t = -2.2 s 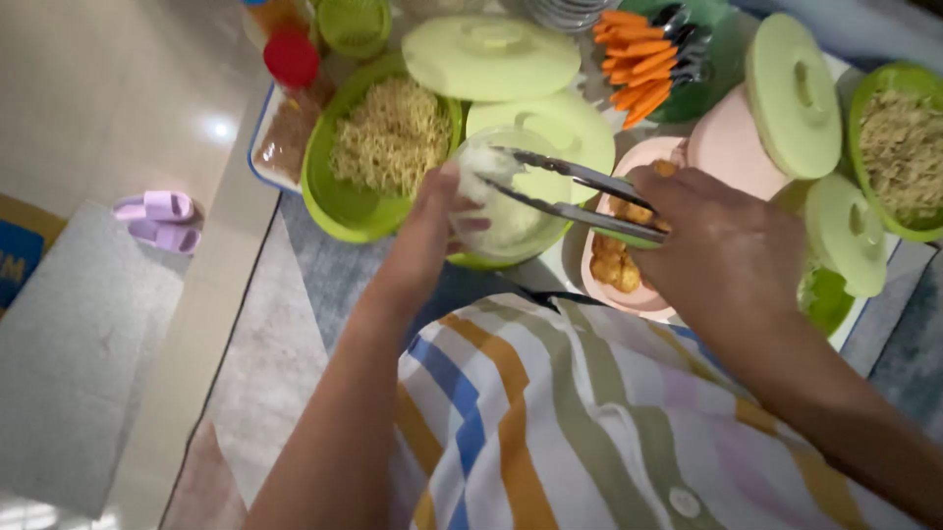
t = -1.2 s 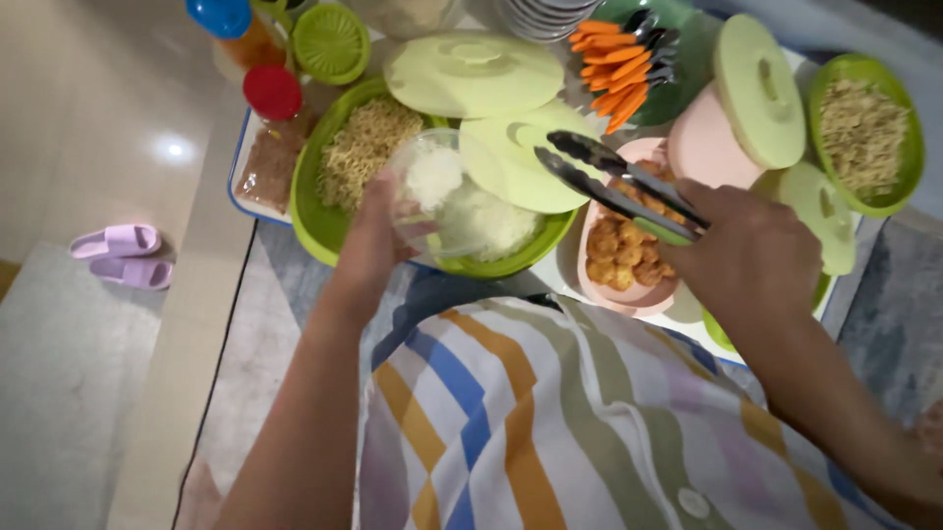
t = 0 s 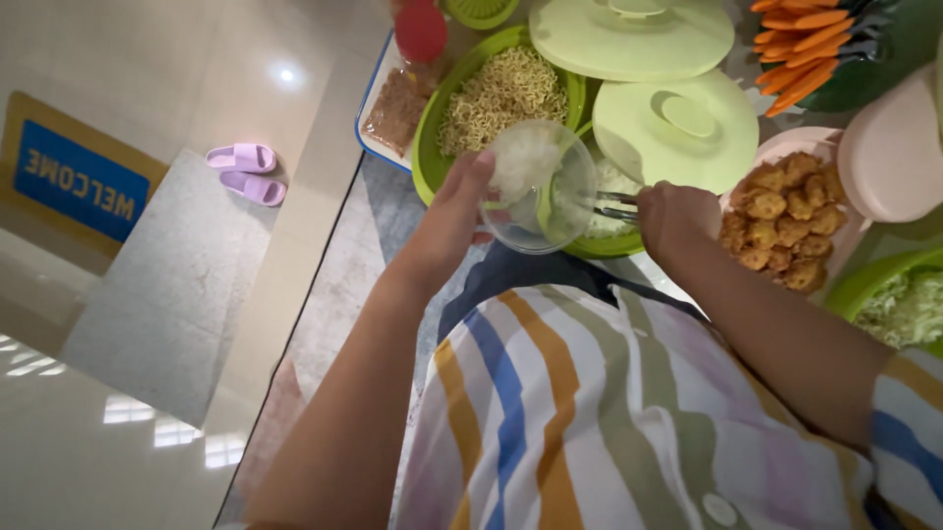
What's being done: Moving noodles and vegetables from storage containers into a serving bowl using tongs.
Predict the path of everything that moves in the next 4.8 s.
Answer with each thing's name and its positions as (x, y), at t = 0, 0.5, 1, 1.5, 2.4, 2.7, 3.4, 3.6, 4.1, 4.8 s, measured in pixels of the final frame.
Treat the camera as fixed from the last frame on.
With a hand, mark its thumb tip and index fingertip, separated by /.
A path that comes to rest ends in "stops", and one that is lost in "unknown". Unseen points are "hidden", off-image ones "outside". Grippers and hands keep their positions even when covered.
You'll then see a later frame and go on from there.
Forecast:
clear plastic bowl: (536, 187) (536, 179) (538, 172) (574, 171) (580, 168) (573, 168) (563, 163) (555, 161) (462, 140) (447, 150)
metal tongs with green grips: (619, 206) (646, 229) (702, 215) (690, 200) (674, 193) (710, 172) (695, 189) (701, 188) (646, 136) (578, 129)
left hand: (481, 156)/(493, 155) (480, 149)/(494, 154) (484, 143)/(498, 151) (515, 141)/(528, 140) (516, 140)/(526, 130) (508, 144)/(525, 141) (501, 137)/(517, 139) (496, 138)/(510, 139) (393, 137)/(420, 129) (375, 144)/(403, 136)
right hand: (655, 212)/(655, 220) (682, 259)/(674, 232) (729, 273)/(747, 228) (735, 261)/(750, 192) (707, 252)/(735, 185) (743, 255)/(780, 178) (780, 238)/(769, 159) (791, 238)/(784, 151) (692, 197)/(704, 155) (624, 132)/(622, 123)

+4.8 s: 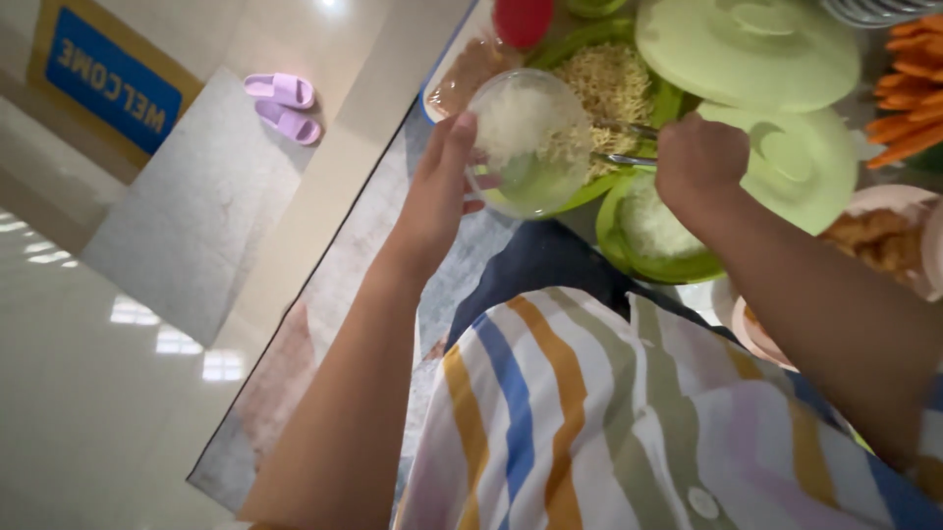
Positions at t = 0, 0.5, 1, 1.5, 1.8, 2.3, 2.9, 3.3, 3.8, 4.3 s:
clear plastic bowl: (526, 143) (527, 142) (527, 142) (525, 136) (534, 138) (548, 135) (566, 138) (591, 136) (589, 142) (594, 144)
metal tongs with green grips: (634, 146) (625, 146) (645, 149) (689, 158) (752, 137) (803, 124) (903, 122) (724, 207) (727, 210) (726, 216)
clump of yellow noodles: hidden hidden (589, 132) (609, 111) (654, 78) (694, 46) (741, 8) (610, 155) (614, 163) (605, 165)
left hand: (460, 121)/(477, 117) (461, 120)/(480, 119) (459, 121)/(479, 120) (464, 117)/(476, 115) (474, 116)/(486, 115) (494, 110)/(501, 108) (511, 114)/(514, 115) (534, 107)/(539, 108) (538, 111)/(549, 113) (539, 112)/(550, 112)
right hand: (681, 159)/(679, 150) (635, 189)/(675, 175) (648, 184)/(686, 170) (684, 198)/(719, 185) (739, 186)/(783, 169) (786, 190)/(850, 155) (883, 210)/(930, 177) (731, 265)/(787, 232) (748, 274)/(799, 205) (742, 282)/(801, 224)

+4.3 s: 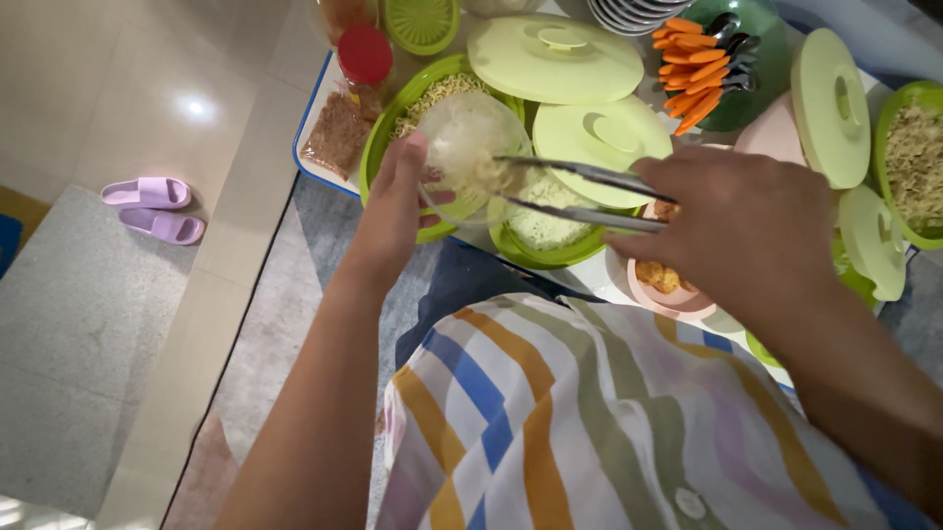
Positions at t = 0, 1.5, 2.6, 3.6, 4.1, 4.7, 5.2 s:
clear plastic bowl: (471, 158) (460, 148) (484, 173) (537, 174) (685, 238) (773, 300) (797, 301)
metal tongs with green grips: (589, 196) (695, 142) (581, 203) (740, 228) (837, 351) (819, 359) (799, 345)
clump of yellow noodles: (486, 174) (463, 163) (469, 192) (532, 194) (673, 253) (759, 313) (783, 314)
left hand: (410, 140)/(429, 138) (471, 175)/(440, 128) (449, 137)/(447, 127) (501, 138)/(513, 140) (677, 201)/(652, 193) (777, 267)/(742, 251) (815, 270)/(765, 252)
right hand: (617, 248)/(647, 189) (703, 231)/(730, 180) (596, 254)/(625, 191) (724, 278)/(768, 257) (808, 383)/(848, 391) (803, 385)/(842, 388) (787, 373)/(827, 381)

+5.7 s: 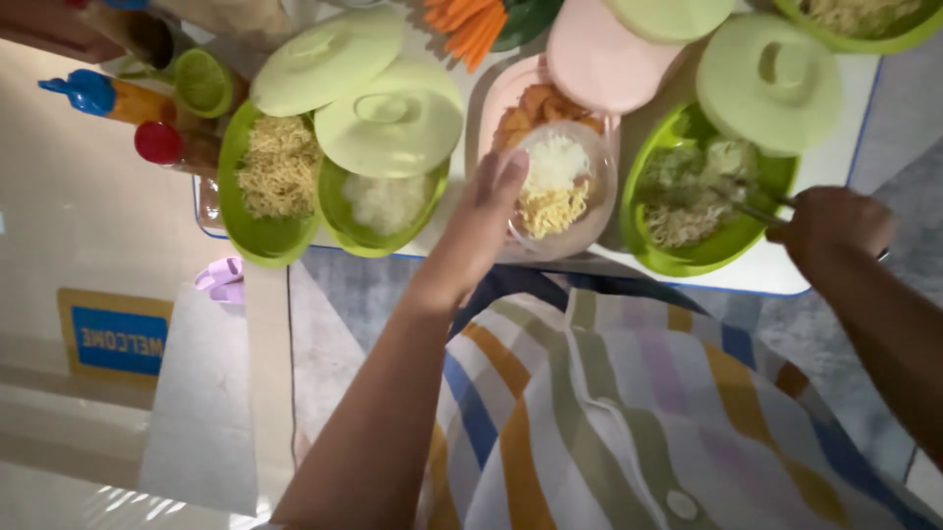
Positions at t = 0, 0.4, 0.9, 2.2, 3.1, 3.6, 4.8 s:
clear plastic bowl: (560, 188) (621, 176) (647, 168) (644, 153) (625, 167) (632, 163) (711, 132)
metal tongs with green grips: (766, 203) (768, 204) (840, 186) (818, 170) (719, 221) (761, 219) (852, 175)
clump of yellow noodles: (554, 211) (616, 195) (640, 192) (640, 183) (625, 193) (629, 188) hidden
portion of shredded cabbage: (725, 183) (708, 169) (746, 149) (635, 155) (613, 170) (623, 164) hidden
portion of bean sprouts: hidden hidden hidden hidden (673, 221) (679, 196) (672, 158)
left hand: (519, 162)/(523, 146) (580, 149)/(584, 142) (607, 147)/(606, 141) (595, 135)/(600, 131) (585, 145)/(595, 146) (593, 141)/(600, 140) (660, 104)/(646, 94)
right hand: (765, 237)/(805, 218) (772, 238)/(802, 223) (841, 229)/(873, 202) (827, 218)/(856, 173) (735, 249)/(752, 231) (773, 260)/(789, 242) (863, 226)/(916, 171)

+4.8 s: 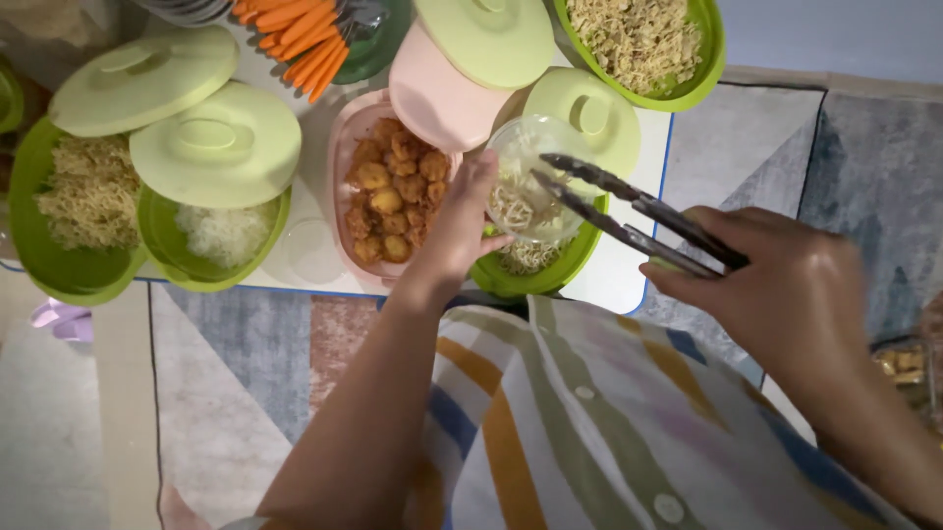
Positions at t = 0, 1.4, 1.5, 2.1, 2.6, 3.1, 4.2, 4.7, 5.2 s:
clear plastic bowl: (539, 178) (533, 144) (529, 148) (526, 151) (530, 143) (538, 107) (527, 173) (393, 190) (145, 243)
metal tongs with green grips: (641, 218) (626, 109) (629, 110) (653, 115) (671, 111) (703, 142) (583, 242) (492, 256) (284, 244)
portion of bean sprouts: (511, 203) (516, 161) (512, 166) (510, 173) (515, 164) (524, 134) hidden hidden hidden
portion of shredded chicken: hidden hidden hidden hidden hidden (569, 61) (488, 209) (366, 213) (132, 262)
left hand: (484, 158)/(484, 143) (490, 113)/(490, 115) (487, 118)/(487, 118) (482, 121)/(484, 124) (482, 122)/(486, 124) (487, 101)/(480, 89) (446, 172)/(470, 137) (301, 211)/(341, 171) (21, 269)/(114, 199)
right hand: (655, 262)/(684, 213) (611, 140)/(659, 148) (611, 141)/(659, 148) (621, 138)/(641, 141) (655, 137)/(676, 144) (685, 187)/(711, 184) (593, 298)/(623, 244) (515, 319)/(530, 257) (320, 332)/(330, 279)

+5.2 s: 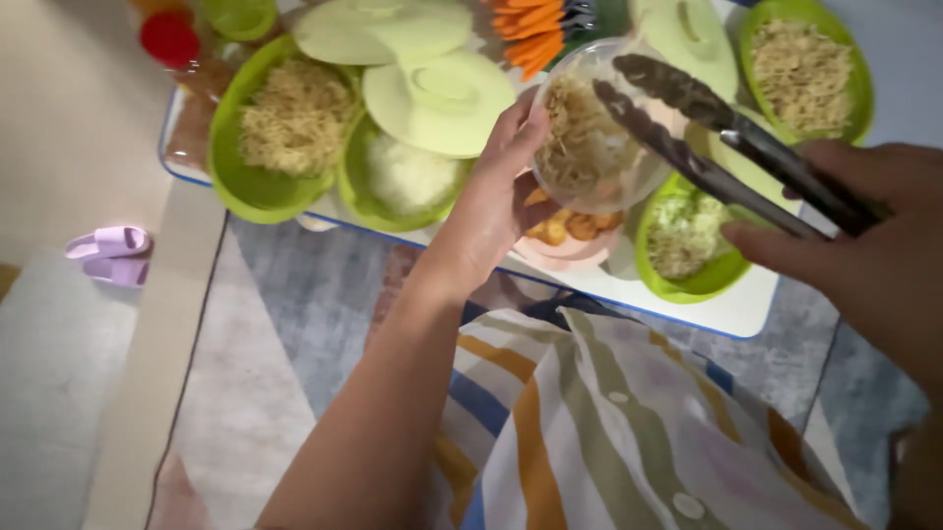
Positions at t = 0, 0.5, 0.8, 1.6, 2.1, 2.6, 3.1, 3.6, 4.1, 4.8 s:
clear plastic bowl: (607, 125) (504, 109) (478, 107) (271, 184) (231, 211) (236, 203) (225, 186) (212, 183) (213, 178) (254, 155)
metal tongs with green grips: (737, 155) (603, 133) (578, 166) (462, 73) (365, 162) (406, 176) (412, 193) (412, 192) (422, 182) (466, 95)
portion of shredded chicken: (575, 140) (472, 131) (443, 132) (254, 205) (216, 233) (221, 224) (208, 207) (196, 204) (195, 199) (227, 167)
clump of yellow noodles: hidden hidden hidden hidden hidden hidden (361, 186) (332, 176) (328, 161) (315, 16)
left hand: (534, 113)/(551, 90) (416, 95)/(461, 81) (389, 101)/(433, 89) (203, 214)/(257, 192) (158, 235)/(209, 219) (163, 219)/(207, 198) (154, 204)/(194, 183) (137, 196)/(185, 178) (135, 190)/(185, 172) (179, 165)/(222, 143)
right hand: (735, 236)/(770, 192) (611, 205)/(647, 144) (599, 232)/(626, 151) (481, 145)/(507, 79) (389, 199)/(396, 159) (426, 204)/(432, 177) (424, 215)/(436, 195) (419, 219)/(435, 198) (422, 204)/(442, 196) (478, 151)/(480, 104)

